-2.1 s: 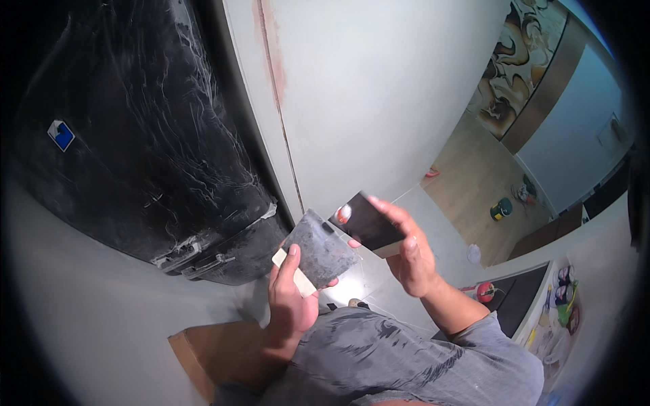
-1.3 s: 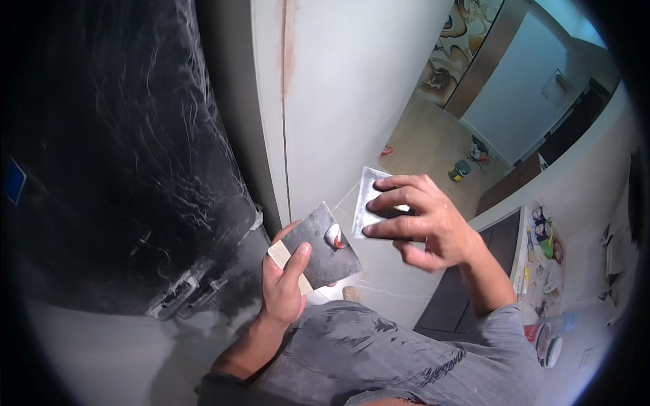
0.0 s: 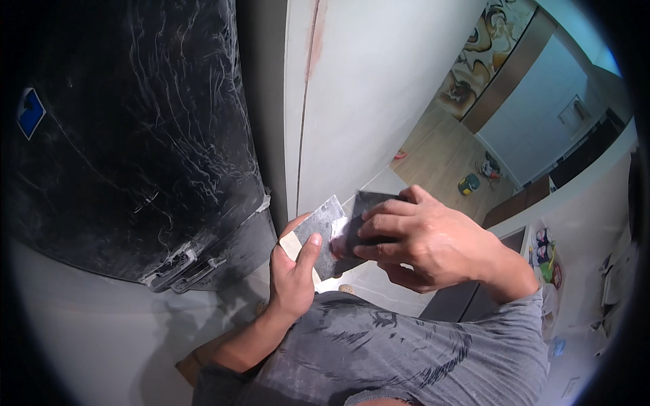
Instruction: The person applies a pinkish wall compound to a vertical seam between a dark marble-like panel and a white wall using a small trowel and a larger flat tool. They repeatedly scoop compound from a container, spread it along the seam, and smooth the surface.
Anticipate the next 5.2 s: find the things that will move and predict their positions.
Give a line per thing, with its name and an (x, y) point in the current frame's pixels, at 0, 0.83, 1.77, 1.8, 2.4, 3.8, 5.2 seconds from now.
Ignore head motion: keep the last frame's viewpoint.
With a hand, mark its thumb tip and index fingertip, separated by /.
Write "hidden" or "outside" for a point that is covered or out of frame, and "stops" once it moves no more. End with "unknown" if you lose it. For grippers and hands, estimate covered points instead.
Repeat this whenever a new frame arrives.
metal putty scraper with wooden grip: (320, 239) (322, 233) (303, 243) (303, 243) (304, 239) (319, 231) (309, 236)
metal putty scraper with wooden grip: (378, 223) (380, 192) (358, 261) (357, 257) (369, 209) (375, 218) (364, 254)
left hand: (315, 235)/(319, 214) (303, 227)/(313, 204) (289, 241)/(298, 214) (286, 239)/(295, 213) (294, 237)/(300, 210) (313, 222)/(322, 204) (292, 232)/(309, 210)
right hand: (389, 269)/(357, 251) (393, 221)/(379, 193) (369, 272)/(351, 282) (366, 270)/(347, 281) (388, 243)/(351, 245) (392, 243)/(363, 242) (370, 269)/(359, 275)

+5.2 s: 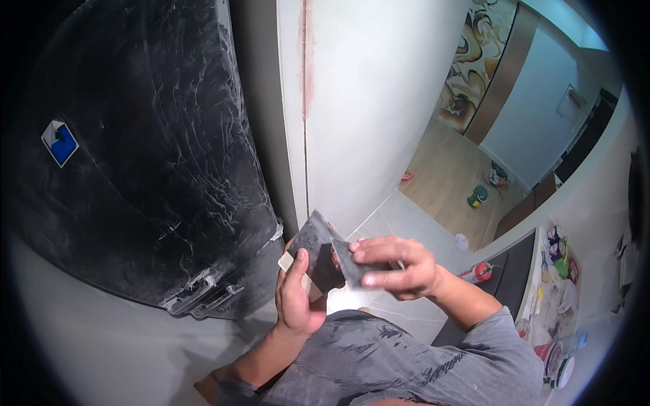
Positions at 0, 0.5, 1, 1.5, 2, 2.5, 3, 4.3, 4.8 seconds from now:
metal putty scraper with wooden grip: (315, 254) (316, 245) (315, 250) (317, 253) (320, 256) (320, 241) (309, 236) (310, 247) (319, 246)
metal putty scraper with wooden grip: (362, 264) (378, 205) (363, 228) (362, 230) (364, 232) (358, 238) (376, 237) (363, 215) (367, 230)
left hand: (300, 251)/(314, 231) (299, 241)/(308, 220) (307, 246)/(311, 226) (313, 245)/(317, 227) (314, 247)/(318, 230) (308, 235)/(326, 215) (294, 242)/(292, 217) (293, 241)/(299, 220) (312, 243)/(316, 226)
right hand: (369, 278)/(357, 282) (394, 224)/(363, 230) (381, 256)/(356, 255) (379, 259)/(356, 259) (381, 262)/(354, 261) (368, 253)/(353, 248) (381, 247)/(375, 222) (379, 233)/(354, 233) (370, 260)/(351, 256)

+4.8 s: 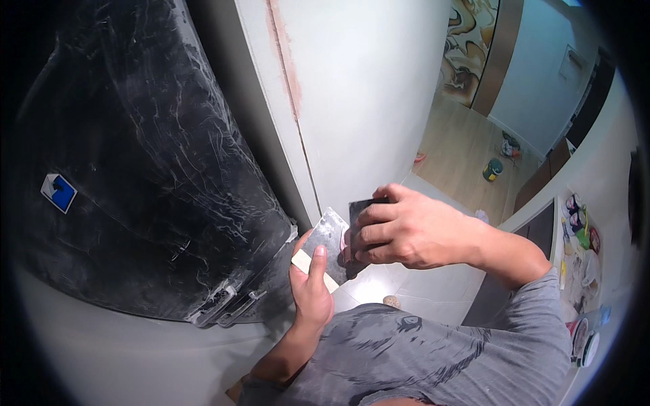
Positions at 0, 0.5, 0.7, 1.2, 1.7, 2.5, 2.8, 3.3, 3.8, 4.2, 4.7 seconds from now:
metal putty scraper with wooden grip: (327, 249) (327, 240) (316, 241) (334, 267) (318, 255) (317, 268) (320, 266) (319, 262) (316, 254) (325, 269) (308, 283)
metal putty scraper with wooden grip: (372, 229) (352, 226) (382, 199) (366, 218) (353, 213) (369, 242) (361, 242) (360, 247) (354, 208) (364, 233) (333, 123)
left hand: (319, 247)/(322, 229) (308, 235)/(322, 218) (293, 241)/(303, 218) (327, 263)/(318, 237) (292, 253)/(306, 228) (306, 258)/(316, 240) (308, 256)/(314, 239) (306, 249)/(317, 233) (294, 246)/(309, 230) (311, 256)/(321, 236) (294, 280)/(296, 264)
right hand: (378, 261)/(358, 258) (367, 236)/(351, 227) (388, 208)/(373, 190) (376, 215)/(364, 187) (372, 223)/(340, 217) (393, 277)/(358, 269) (389, 276)/(356, 273) (395, 274)/(359, 269) (375, 235)/(343, 225) (398, 255)/(363, 258) (354, 141)/(332, 144)

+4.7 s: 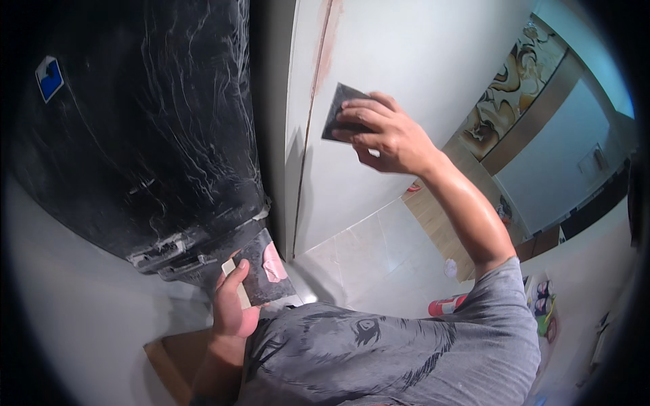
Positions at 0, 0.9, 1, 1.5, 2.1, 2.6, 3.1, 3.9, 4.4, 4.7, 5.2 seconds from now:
metal putty scraper with wooden grip: (259, 271) (262, 272) (260, 268) (252, 270) (249, 282) (242, 256) (273, 211) (245, 222) (228, 254) stops
metal putty scraper with wooden grip: (350, 115) (355, 103) (343, 122) (327, 106) (353, 112) (324, 127) (329, 212) (341, 195) (325, 116) (329, 117) (326, 130)
left hand: (245, 262)/(254, 245) (243, 267)/(249, 253) (242, 264)/(247, 250) (235, 264)/(241, 254) (238, 278)/(236, 266) (221, 253)/(230, 245) (255, 206)/(263, 191) (232, 222)/(230, 201) (214, 254)/(205, 240) (213, 254)/(202, 241) (212, 259)/(203, 247)
right hand: (364, 141)/(341, 135) (352, 138)/(338, 117) (338, 149)/(330, 123) (336, 128)/(325, 124) (350, 134)/(338, 124) (310, 144)/(310, 119) (348, 232)/(329, 190) (354, 223)/(328, 215) (331, 136)/(317, 130) (338, 138)/(316, 132) (330, 151)/(314, 143)

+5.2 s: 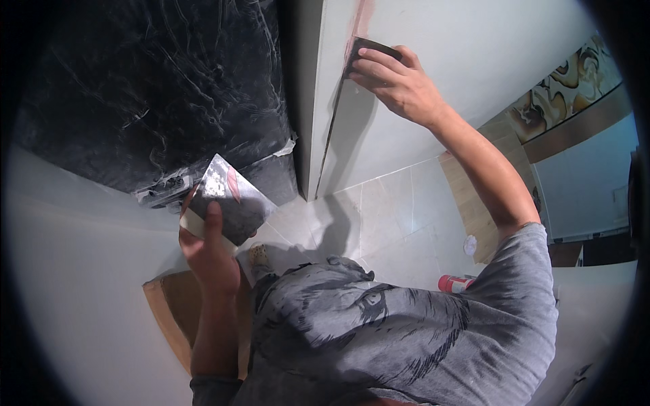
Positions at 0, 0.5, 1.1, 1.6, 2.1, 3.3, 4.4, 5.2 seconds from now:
metal putty scraper with wooden grip: (226, 201) (230, 210) (242, 209) (289, 169) (320, 187) (333, 229) (203, 263) (196, 254)
metal putty scraper with wooden grip: (372, 63) (368, 72) (366, 49) (361, 173) (397, 201) (417, 208) (325, 88) (335, 104)
left hand: (208, 206)/(202, 188) (212, 213)/(206, 194) (221, 201)/(222, 186) (271, 162)/(281, 152) (303, 202)/(328, 179) (348, 241)/(350, 215) (205, 270)/(206, 259) (198, 265)/(197, 258)
right hand: (374, 89)/(355, 76) (368, 96)/(351, 85) (345, 69)/(352, 36) (391, 202)/(374, 151) (412, 201)/(390, 185) (435, 213)/(416, 182) (311, 109)/(341, 80) (319, 126)/(347, 102)

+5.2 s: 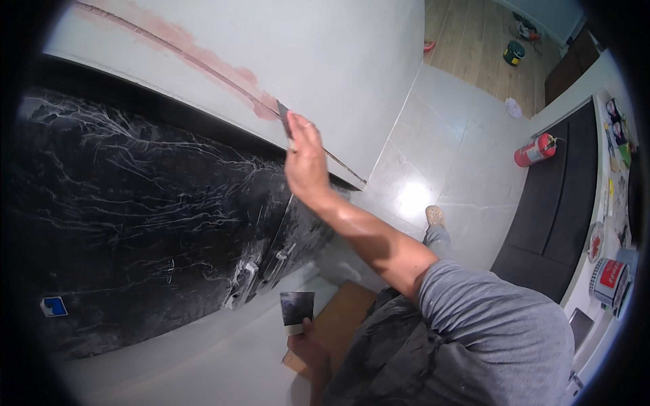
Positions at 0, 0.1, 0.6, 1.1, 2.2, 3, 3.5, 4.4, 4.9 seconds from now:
metal putty scraper with wooden grip: (298, 313) (294, 313) (298, 317) (325, 297) (315, 228) (336, 271) (360, 279) (365, 278) (353, 281)
metal putty scraper with wooden grip: (286, 124) (279, 140) (284, 156) (271, 101) (377, 183) (335, 121) (296, 86) (307, 80) (295, 103)
left hand: (305, 320)/(302, 315) (304, 319)/(297, 313) (297, 325)/(295, 314) (320, 303)/(315, 292) (329, 236)/(302, 224) (337, 275)/(330, 259) (364, 288)/(355, 271) (368, 283)/(360, 266) (358, 284)/(343, 275)
right hand: (293, 150)/(292, 113) (283, 162)/(283, 124) (290, 174)/(285, 142) (289, 106)/(256, 98) (388, 173)/(362, 164) (357, 102)/(327, 107) (318, 97)/(299, 109) (320, 96)/(307, 100) (304, 132)/(274, 114)

